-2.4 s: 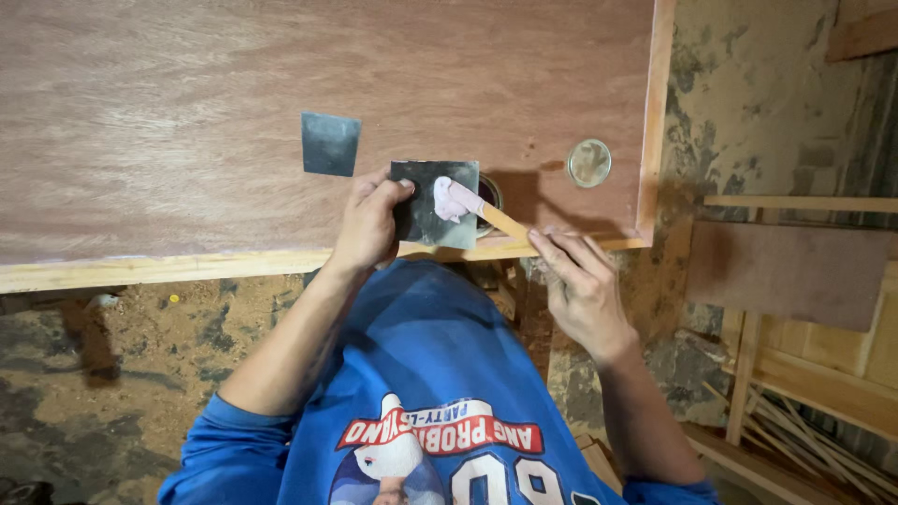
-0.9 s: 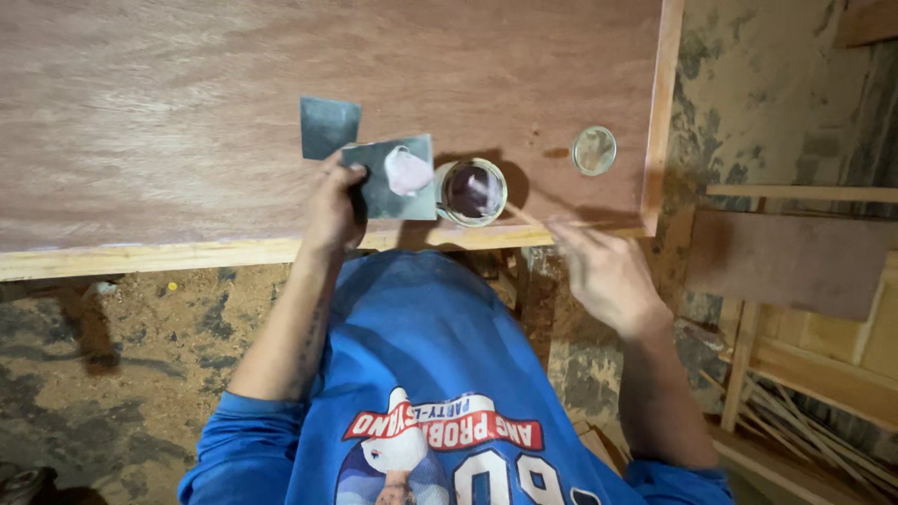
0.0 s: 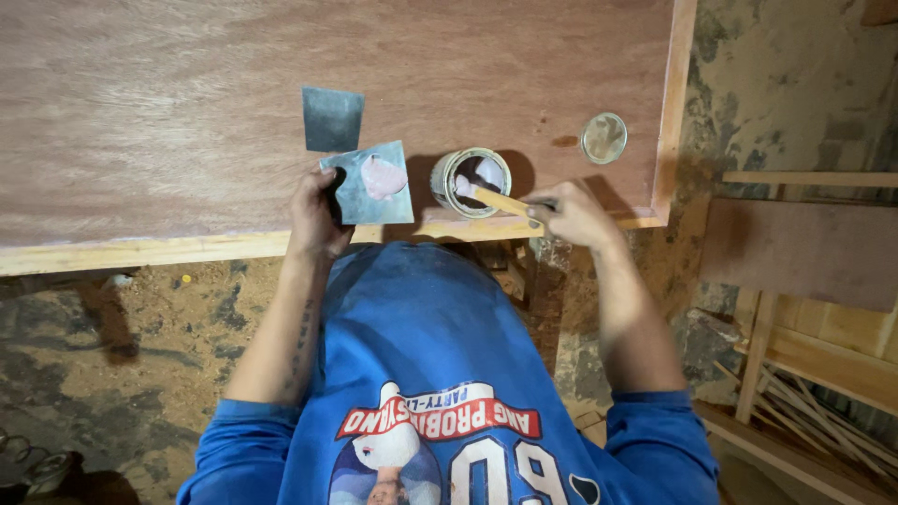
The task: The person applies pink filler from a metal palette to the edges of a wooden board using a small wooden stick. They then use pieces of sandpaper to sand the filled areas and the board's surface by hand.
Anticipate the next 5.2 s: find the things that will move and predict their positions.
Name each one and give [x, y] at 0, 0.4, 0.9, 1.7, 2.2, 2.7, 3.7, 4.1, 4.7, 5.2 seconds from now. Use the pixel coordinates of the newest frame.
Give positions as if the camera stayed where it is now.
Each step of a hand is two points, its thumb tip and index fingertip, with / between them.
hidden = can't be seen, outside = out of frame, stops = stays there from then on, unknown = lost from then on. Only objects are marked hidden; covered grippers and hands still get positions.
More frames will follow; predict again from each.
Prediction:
metal palette with pink filler: [369, 184] [396, 166] [446, 161] [493, 175] [505, 180] [498, 172] [485, 173] [495, 172] [494, 156] [478, 163]
wooden mixing stick: [519, 209] [540, 215] [582, 228] [592, 232] [642, 252] [621, 247] [631, 260] [611, 252] [596, 183] [565, 220]
left hand: [328, 173]/[346, 163] [366, 150]/[381, 147] [423, 129]/[442, 131] [451, 131]/[496, 127] [472, 147]/[514, 144] [458, 132]/[496, 133] [442, 128]/[481, 140] [454, 133]/[492, 133] [452, 120]/[495, 122] [435, 129]/[477, 121]
right hand: [529, 216]/[521, 205] [558, 226]/[551, 211] [609, 245]/[596, 225] [613, 264]/[594, 243] [698, 298]/[673, 269] [694, 283]/[634, 252] [670, 289]/[638, 255] [643, 277]/[630, 254] [627, 235]/[623, 211] [586, 258]/[566, 220]

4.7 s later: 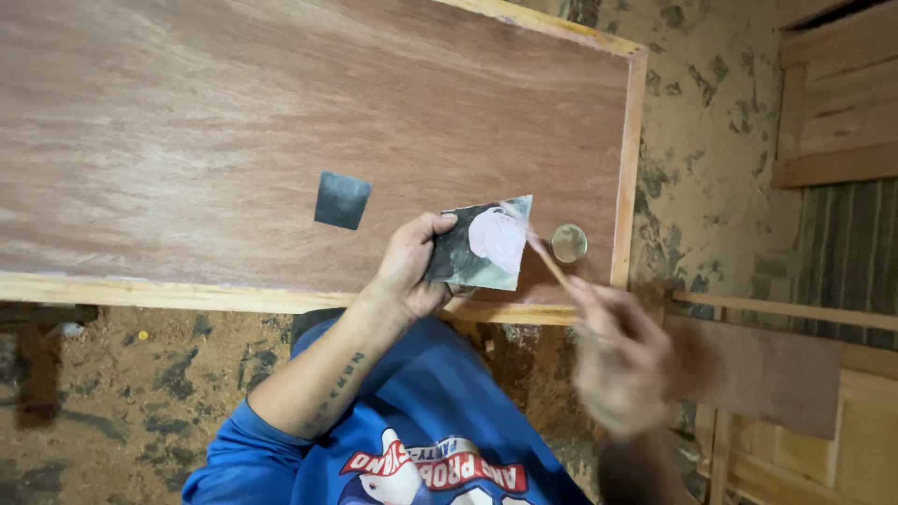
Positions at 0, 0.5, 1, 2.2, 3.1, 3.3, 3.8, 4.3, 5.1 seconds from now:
metal palette with pink filler: [480, 245] [466, 250] [458, 234] [340, 302] outside outside outside outside hidden
wooden mixing stick: [558, 275] [533, 300] [559, 300] [483, 265] hidden hidden hidden hidden hidden
left hand: [450, 214]/[484, 220] [435, 219]/[468, 219] [429, 210]/[459, 208] [298, 289]/[316, 276] outside outside outside outside outside
right hand: [581, 319]/[578, 298] [548, 334]/[534, 298] [570, 341]/[568, 306] [498, 248]/[505, 220] [133, 457]/[145, 443] outside outside outside outside

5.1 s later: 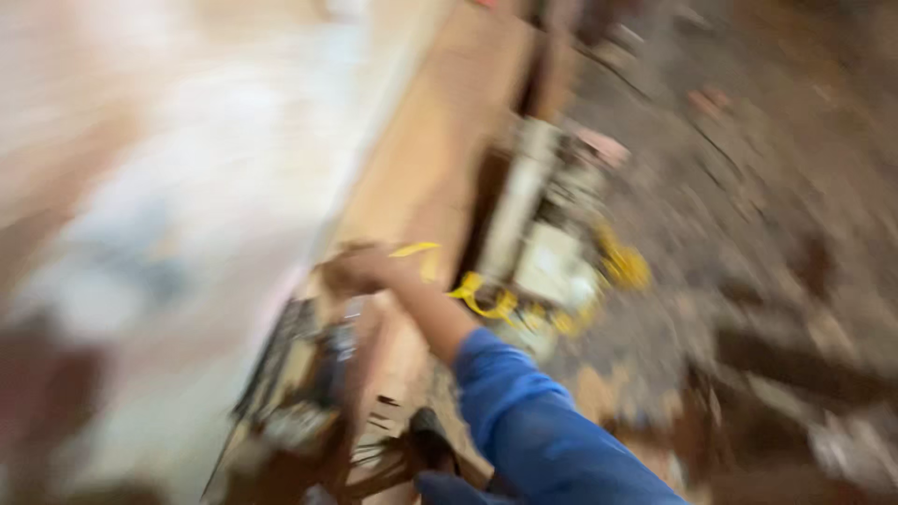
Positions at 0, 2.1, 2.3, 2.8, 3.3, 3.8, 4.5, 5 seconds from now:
left hand: [291, 453]/[306, 420] outside outside outside outside outside outside outside
right hand: [311, 261]/[305, 249] outside outside outside outside outside outside outside

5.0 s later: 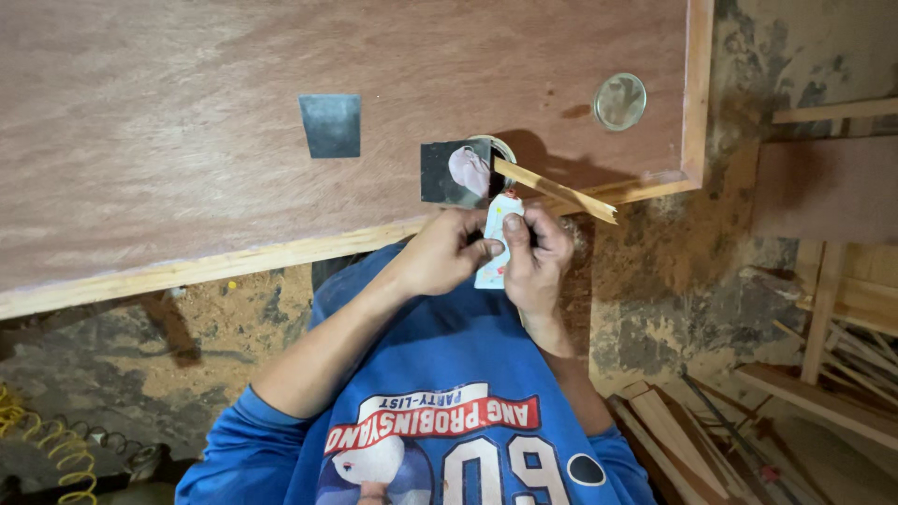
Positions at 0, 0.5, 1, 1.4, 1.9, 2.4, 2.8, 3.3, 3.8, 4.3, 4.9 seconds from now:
white hardener tube: [498, 238] [505, 233] [510, 237] [512, 237] [514, 197] [505, 183] [509, 174] [509, 188] [507, 204] [502, 195] [505, 207]
left hand: [499, 248]/[505, 237] [495, 221]/[496, 214] [498, 225]/[499, 217] [495, 235]/[491, 231] [456, 222]/[458, 219] [369, 191]/[371, 197] [399, 209]/[399, 209] [492, 195]/[499, 201] [489, 200]/[484, 171] [490, 193]/[490, 200] [491, 196]/[486, 199]
right hand: [510, 217]/[507, 223] [509, 217]/[513, 208] [514, 225]/[529, 205] [515, 222]/[522, 214] [508, 195]/[510, 178] [495, 179]/[499, 175] [497, 170]/[504, 171] [519, 178]/[525, 181] [511, 192]/[512, 184] stops

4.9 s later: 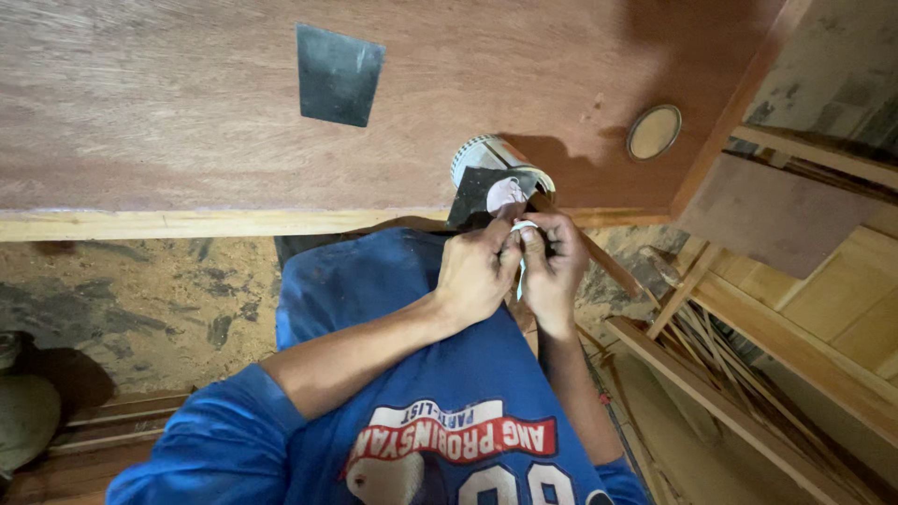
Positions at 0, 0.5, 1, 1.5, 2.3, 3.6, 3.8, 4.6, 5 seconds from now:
white hardener tube: [523, 250] [522, 260] [524, 264] [513, 269] [516, 251] [529, 253] [530, 255] [525, 225] [534, 238]
left hand: [515, 240]/[508, 239] [514, 250]/[509, 242] [511, 252]/[514, 235] [510, 259]/[509, 256] [506, 231]/[506, 232] [522, 245]/[519, 244] [526, 254]/[524, 259] [518, 234]/[521, 239] [523, 262]/[519, 262]
right hand: [528, 229]/[529, 221] [527, 240]/[526, 228] [533, 250]/[531, 244] [530, 257]/[525, 243] [525, 223]/[524, 225] [544, 232]/[541, 229] [541, 235]/[538, 223] [537, 215]/[541, 220] [545, 226]/[544, 220]

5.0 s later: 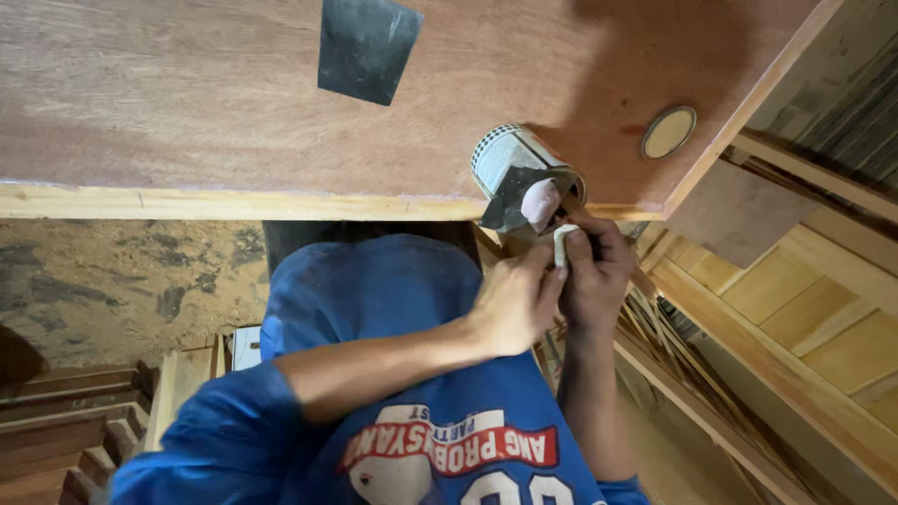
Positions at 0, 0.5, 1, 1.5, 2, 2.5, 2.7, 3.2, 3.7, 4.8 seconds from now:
white hardener tube: [563, 244] [552, 236] [548, 233] [562, 246] [555, 239] [555, 249] [557, 257] [550, 270] [541, 289] [539, 296]
left hand: [552, 269]/[546, 268] [494, 208]/[470, 194] [495, 211]/[486, 212] [492, 220]/[474, 215] [520, 279]/[514, 281] [527, 287]/[521, 290] [523, 291]/[518, 293] [527, 289]/[521, 288] [534, 298]/[524, 294] [540, 274]/[542, 273]
right hand: [573, 231]/[571, 225] [564, 221]/[566, 216] [559, 218]/[559, 210] [579, 226]/[588, 212] [545, 276]/[554, 254] [530, 289]/[520, 291] [540, 295]/[535, 288] [533, 299]/[534, 295] [540, 295]/[535, 284] [555, 282]/[562, 263]

